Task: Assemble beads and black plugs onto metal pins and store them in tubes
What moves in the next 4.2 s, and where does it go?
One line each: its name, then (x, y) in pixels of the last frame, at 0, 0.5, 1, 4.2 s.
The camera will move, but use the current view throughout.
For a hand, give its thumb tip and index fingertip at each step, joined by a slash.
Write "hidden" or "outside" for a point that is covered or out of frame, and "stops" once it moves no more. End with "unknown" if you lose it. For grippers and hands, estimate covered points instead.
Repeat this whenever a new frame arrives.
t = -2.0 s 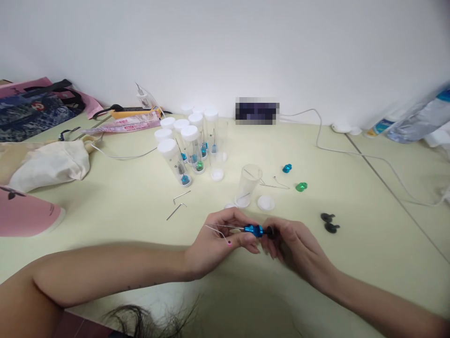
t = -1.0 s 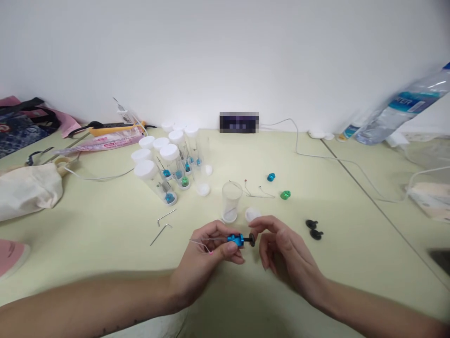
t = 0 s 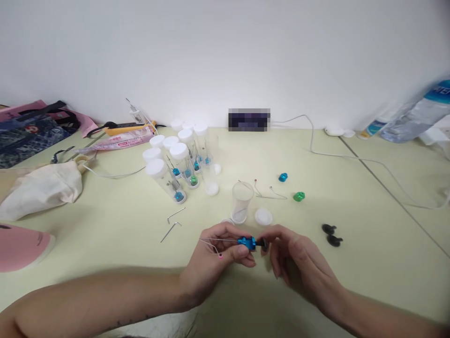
right hand: (289, 235)/(262, 245) (290, 233)/(262, 236) (288, 233)/(261, 240) (301, 285)/(295, 283)

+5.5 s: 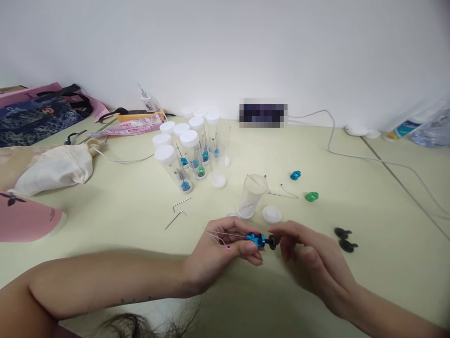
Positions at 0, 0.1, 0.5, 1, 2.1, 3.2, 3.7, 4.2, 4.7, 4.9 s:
blue bead on bent metal pin: (255, 240) (256, 241) (256, 240) (256, 240) (257, 240) (263, 249) (262, 248) (262, 250) stops
black screw plug: (271, 241) (272, 243) (271, 242) (271, 242) (271, 242) (276, 250) (277, 250) (276, 251) (275, 256) (277, 257)
left hand: (261, 244)/(260, 237) (261, 245)/(260, 237) (261, 246)/(261, 238) (261, 246)/(260, 238) (262, 248)/(261, 239) (269, 258)/(267, 246) (270, 258)/(265, 246) (270, 260)/(263, 250) (271, 263)/(260, 249) (272, 267)/(261, 251)
right hand: (303, 247)/(270, 236) (303, 248)/(269, 240) (305, 245)/(270, 237) (305, 246)/(271, 245) (284, 254)/(268, 241) (273, 257)/(275, 256) (281, 255)/(274, 250) (279, 257)/(273, 259) (273, 262)/(277, 262) (274, 260)/(277, 260)

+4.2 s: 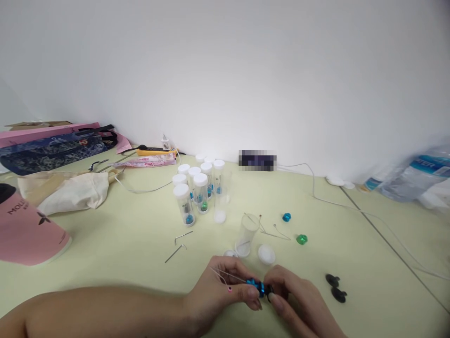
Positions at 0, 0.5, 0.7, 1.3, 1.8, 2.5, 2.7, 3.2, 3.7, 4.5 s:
black screw plug: (269, 291) (269, 297) (270, 298) (266, 300) (269, 304) (269, 307) (269, 303) (269, 306) (268, 304) (266, 295)
left hand: (262, 295)/(257, 287) (263, 299)/(254, 287) (263, 301)/(255, 288) (264, 306)/(250, 293) (266, 316)/(252, 294) (266, 312)/(253, 295) (265, 307)/(252, 294) (264, 307)/(254, 296) (266, 308)/(254, 294) (262, 298)/(252, 286)
right hand: (271, 296)/(267, 300) (266, 303)/(270, 304) (268, 300)/(270, 300) (266, 311)/(270, 309) (269, 312)/(272, 321) (267, 315)/(279, 324) (271, 317)/(272, 311) (267, 311)/(271, 312) (270, 311)/(272, 315) (301, 312)/(267, 293)

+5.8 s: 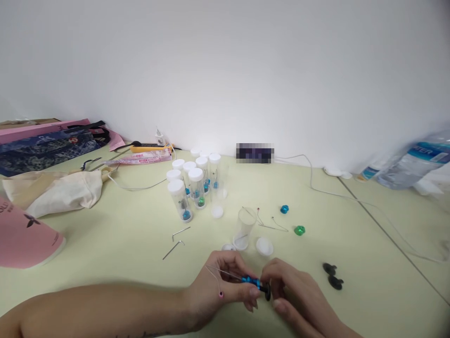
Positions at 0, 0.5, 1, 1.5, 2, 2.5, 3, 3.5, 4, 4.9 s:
right hand: (275, 304)/(269, 299) (279, 308)/(271, 299) (272, 309)/(273, 301) (268, 295)/(280, 305) (274, 293)/(273, 301) (265, 302)/(274, 303) (266, 295)/(277, 305) (271, 285)/(274, 304) (276, 289)/(272, 294) (269, 285)/(280, 302)

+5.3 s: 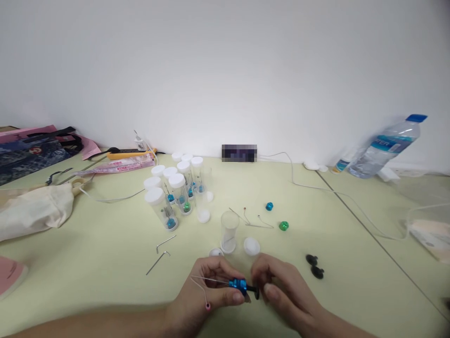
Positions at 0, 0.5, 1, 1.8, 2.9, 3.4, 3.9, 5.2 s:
right hand: (262, 285)/(259, 293) (254, 286)/(263, 301) (260, 276)/(261, 298) (252, 289)/(264, 301) (286, 287)/(252, 287) (282, 284)/(251, 290) (284, 285)/(251, 283) (280, 284)/(251, 283)

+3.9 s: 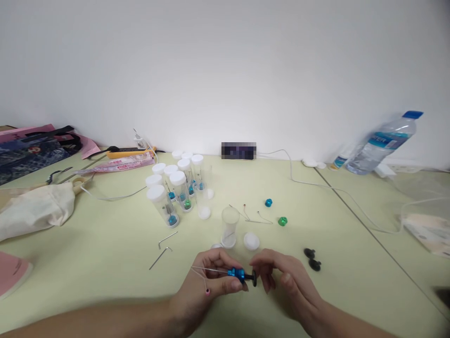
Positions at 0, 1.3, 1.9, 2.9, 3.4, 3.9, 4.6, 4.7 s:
black screw plug: (253, 278) (253, 277) (252, 276) (250, 274) (249, 273) stops
right hand: (283, 275)/(252, 275) (280, 275)/(251, 275) (282, 273)/(250, 273) (279, 272)/(253, 278) (277, 269)/(253, 276) (275, 274)/(252, 274) (271, 274)/(255, 286) (271, 271)/(254, 284)

